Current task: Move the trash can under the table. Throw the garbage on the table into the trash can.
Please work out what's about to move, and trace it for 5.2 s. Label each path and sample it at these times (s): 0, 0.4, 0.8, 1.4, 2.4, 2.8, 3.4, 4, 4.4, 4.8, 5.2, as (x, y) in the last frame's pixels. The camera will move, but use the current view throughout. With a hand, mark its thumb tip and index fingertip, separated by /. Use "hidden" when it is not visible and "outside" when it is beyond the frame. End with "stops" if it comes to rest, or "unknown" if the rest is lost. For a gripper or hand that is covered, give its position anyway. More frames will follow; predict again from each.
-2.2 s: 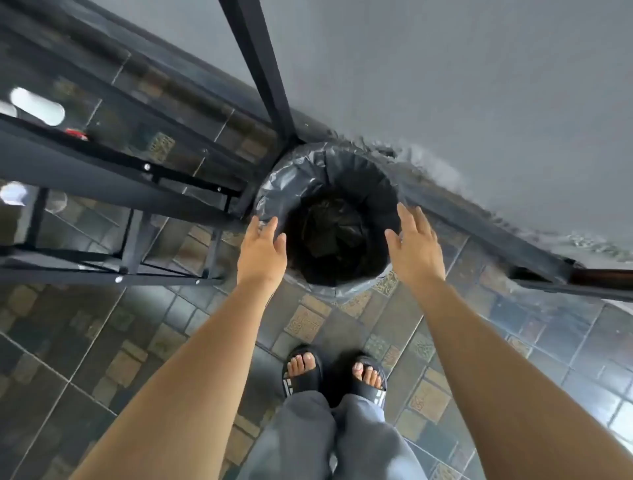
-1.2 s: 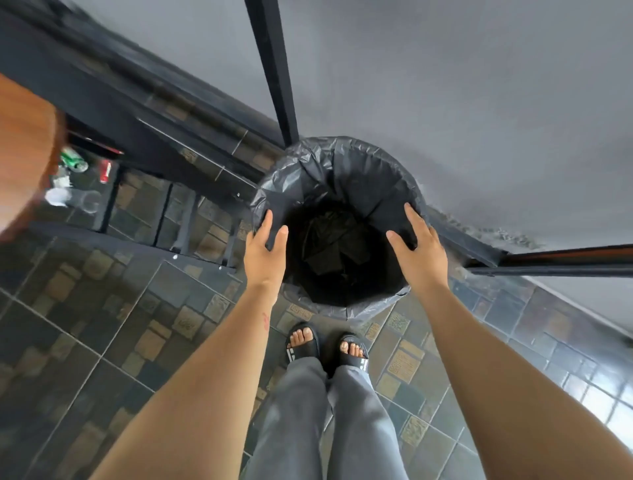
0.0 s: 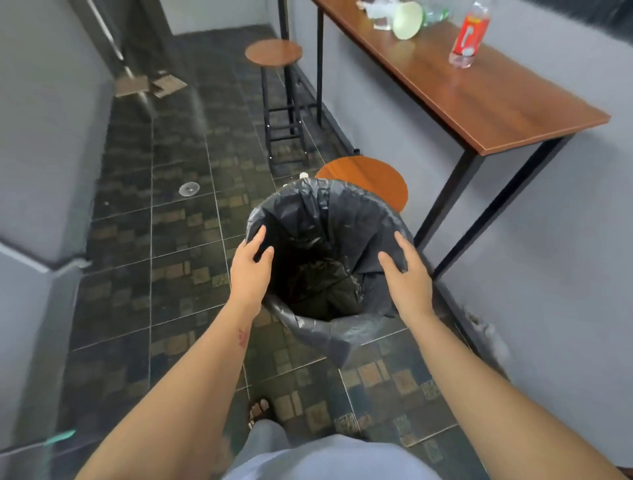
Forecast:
trash can with black liner: (328, 263) (235, 204) (244, 142) (293, 97) (321, 93) (326, 93) (321, 85) (311, 82) (317, 85) (326, 90) (333, 92)
large white paper cup with tag: (405, 20) (405, 20) (405, 20) (405, 20) (405, 20) (405, 20) (399, 6) (334, 108) (356, 199) stops
clear bottle with red label: (470, 36) (470, 36) (470, 36) (470, 36) (470, 36) (470, 36) (470, 36) (470, 36) (470, 36) (470, 36) (481, 29)
left hand: (269, 247)/(263, 225) (179, 190)/(175, 167) (197, 130)/(198, 109) (260, 84)/(268, 61) (304, 64)/(316, 48) (305, 65)/(317, 47) (301, 59)/(314, 41) (296, 56)/(307, 35) (302, 54)/(315, 36) (311, 57)/(324, 39) (314, 58)/(327, 40)
right hand: (383, 250)/(396, 228) (281, 189)/(297, 170) (285, 129)/(300, 114) (327, 93)/(345, 85) (357, 35)/(385, 22) (383, 27)/(419, 1) (374, 8)/outside (321, 98)/(344, 85) (351, 40)/(379, 24) (432, 38)/(477, 25) (449, 38)/(474, 43)

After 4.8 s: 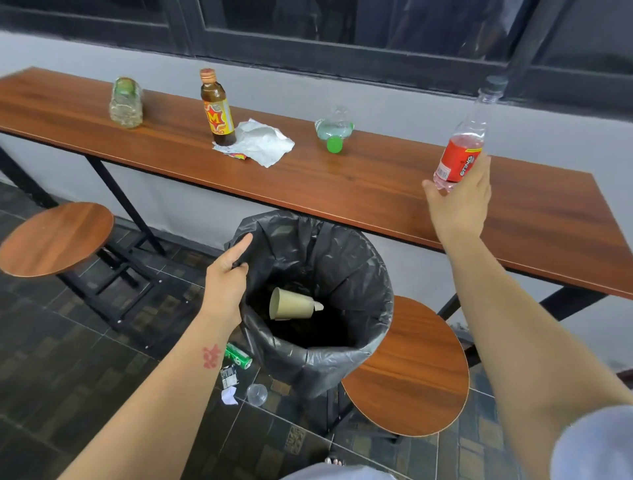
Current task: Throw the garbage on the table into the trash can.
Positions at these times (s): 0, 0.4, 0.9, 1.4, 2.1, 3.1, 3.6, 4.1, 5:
trash can with black liner: (312, 299) (320, 293) (282, 298) (212, 296) (215, 276) (229, 262) (217, 277) (198, 283) (191, 249)
clear bottle with red label: (465, 148) (458, 147) (314, 202) (267, 289) (238, 302) stops
crushed clear bottle with green cap: (334, 130) (334, 130) (334, 130) (334, 130) (334, 130) (336, 131) (272, 183) (231, 279) (222, 260)
left hand: (243, 267)/(251, 235) (248, 265)/(254, 233) (211, 270)/(218, 238) (152, 259)/(156, 226) (161, 240)/(166, 210) (170, 231)/(175, 203) (154, 244)/(160, 213) (135, 248)/(138, 215) (126, 229)/(125, 199)
right hand: (427, 180)/(485, 155) (432, 168)/(460, 163) (295, 235)/(317, 200) (252, 303)/(263, 273) (254, 198)/(270, 169) (331, 147)/(347, 115) (278, 218)/(283, 180) (229, 282)/(218, 251) (201, 125)/(233, 97)

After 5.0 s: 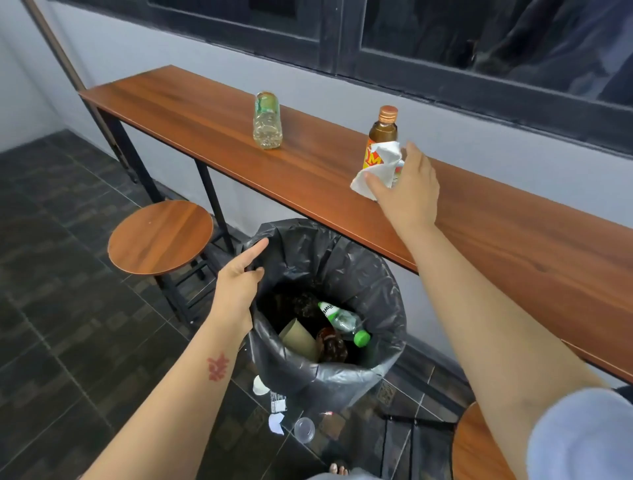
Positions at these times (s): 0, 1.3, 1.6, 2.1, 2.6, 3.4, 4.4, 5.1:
trash can with black liner: (324, 311) (327, 302) (318, 316) (307, 340) (302, 342) (262, 287) (188, 225) (184, 228)
brown glass bottle with tissue and wrapper: (381, 153) (366, 181) (351, 206) (304, 310) (296, 334) (129, 207) stops
green-label tea bottle: (267, 120) (267, 120) (267, 120) (267, 120) (267, 120) (267, 120) (245, 114) (174, 215)
left hand: (259, 273)/(266, 240) (261, 268)/(266, 235) (252, 275)/(257, 242) (238, 293)/(241, 259) (234, 296)/(237, 263) (196, 261)/(197, 229) (136, 197)/(135, 173) (135, 197)/(131, 172)
right hand: (366, 170)/(407, 141) (348, 194)/(371, 180) (327, 223)/(351, 201) (308, 340)/(321, 307) (302, 347)/(304, 302) (264, 199)/(278, 169) (245, 133)/(262, 107) (186, 223)/(201, 203)

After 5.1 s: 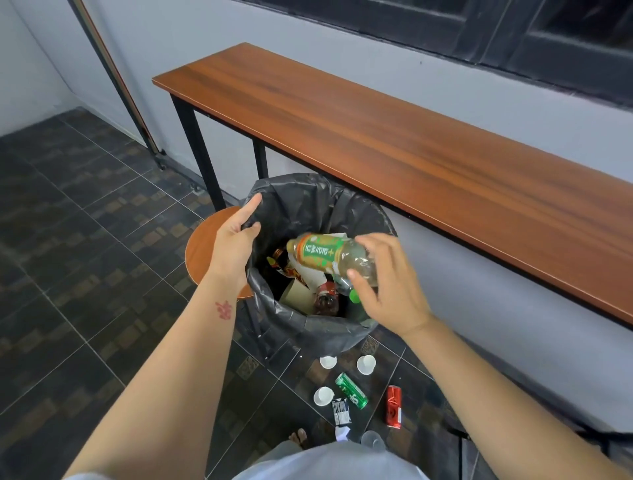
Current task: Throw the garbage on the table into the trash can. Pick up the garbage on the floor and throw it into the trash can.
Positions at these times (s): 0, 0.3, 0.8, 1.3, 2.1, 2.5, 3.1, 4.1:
trash can with black liner: (320, 263) (323, 264) (315, 262) (319, 263) (367, 371) (361, 456) (280, 448) (241, 406)
green-label tea bottle: (331, 256) (323, 274) (254, 420) stops
left hand: (260, 223)/(259, 193) (259, 221)/(255, 191) (253, 219)/(249, 190) (260, 225)/(266, 199) (303, 372)/(299, 336) (300, 476)/(290, 438) (233, 470)/(222, 447) (214, 424)/(195, 415)
right hand: (350, 268)/(358, 239) (326, 287)/(323, 257) (360, 256)/(367, 229) (371, 250)/(383, 228) (439, 347)/(444, 315) (423, 427)/(423, 394) (314, 418)/(313, 394) (267, 394)/(267, 372)

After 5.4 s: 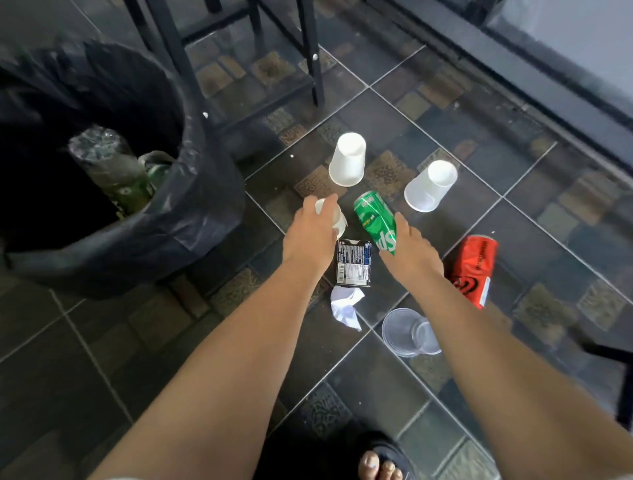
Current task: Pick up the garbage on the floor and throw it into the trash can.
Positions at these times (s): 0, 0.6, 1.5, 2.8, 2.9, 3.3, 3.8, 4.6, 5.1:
small white paper cup: (331, 216) (299, 143) hidden (95, 212) (95, 212) (95, 212) (95, 212) hidden hidden
green Sprite can: (377, 221) (363, 158) (115, 118) (159, 143) stops
small white paper cup: (347, 159) (347, 159) (347, 159) (350, 152) (350, 162) (335, 164) (162, 56) (56, 178) (72, 201)
small white paper cup: (430, 186) (430, 186) (430, 186) (427, 187) (426, 188) (405, 178) (256, 81) (128, 163) (126, 189)
left hand: (336, 229)/(333, 193) (300, 175)/(269, 138) (27, 177)/(22, 166) (363, 170)/(364, 136) (356, 170)/(362, 142) (336, 173)/(330, 145) (160, 112)/(119, 60) (22, 189)/(12, 169) (181, 205)/(150, 164)
right hand: (381, 251)/(400, 214) (359, 197)/(398, 152) (120, 149)/(135, 99) (424, 185)/(447, 160) (424, 187)/(444, 164) (403, 180)/(426, 145) (246, 85)/(281, 13) (110, 179)/(104, 117) (230, 178)/(234, 126)

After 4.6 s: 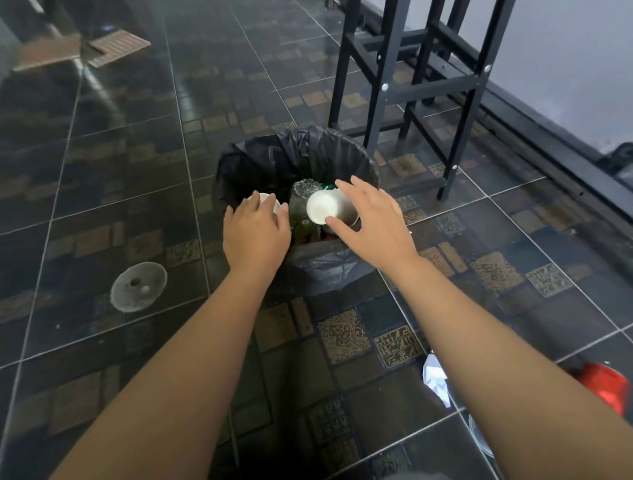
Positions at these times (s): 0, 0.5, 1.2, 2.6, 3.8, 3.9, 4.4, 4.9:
small white paper cup: (267, 202) (265, 218) stops
small white paper cup: (330, 207) (320, 222) stops
small dark blue printed packet: (450, 340) (450, 340) (455, 334) (477, 283) hidden hidden (281, 221) (281, 221)
red soda can: (603, 386) (603, 386) (594, 396) (550, 308) (342, 173) (336, 176) (325, 177) (325, 177)
left hand: (278, 206)/(269, 192) (372, 243)/(356, 212) (481, 359)/(454, 314) (474, 294)/(471, 295) (301, 219)/(298, 201) (300, 220)/(296, 202) (338, 255)/(330, 223) (446, 401)/(453, 360)
right hand: (331, 214)/(339, 178) (407, 236)/(416, 203) (578, 397)/(623, 382) (537, 336)/(574, 301) (333, 191)/(348, 165) (337, 196)/(349, 174) (385, 272)/(403, 241) (494, 414)/(527, 382)

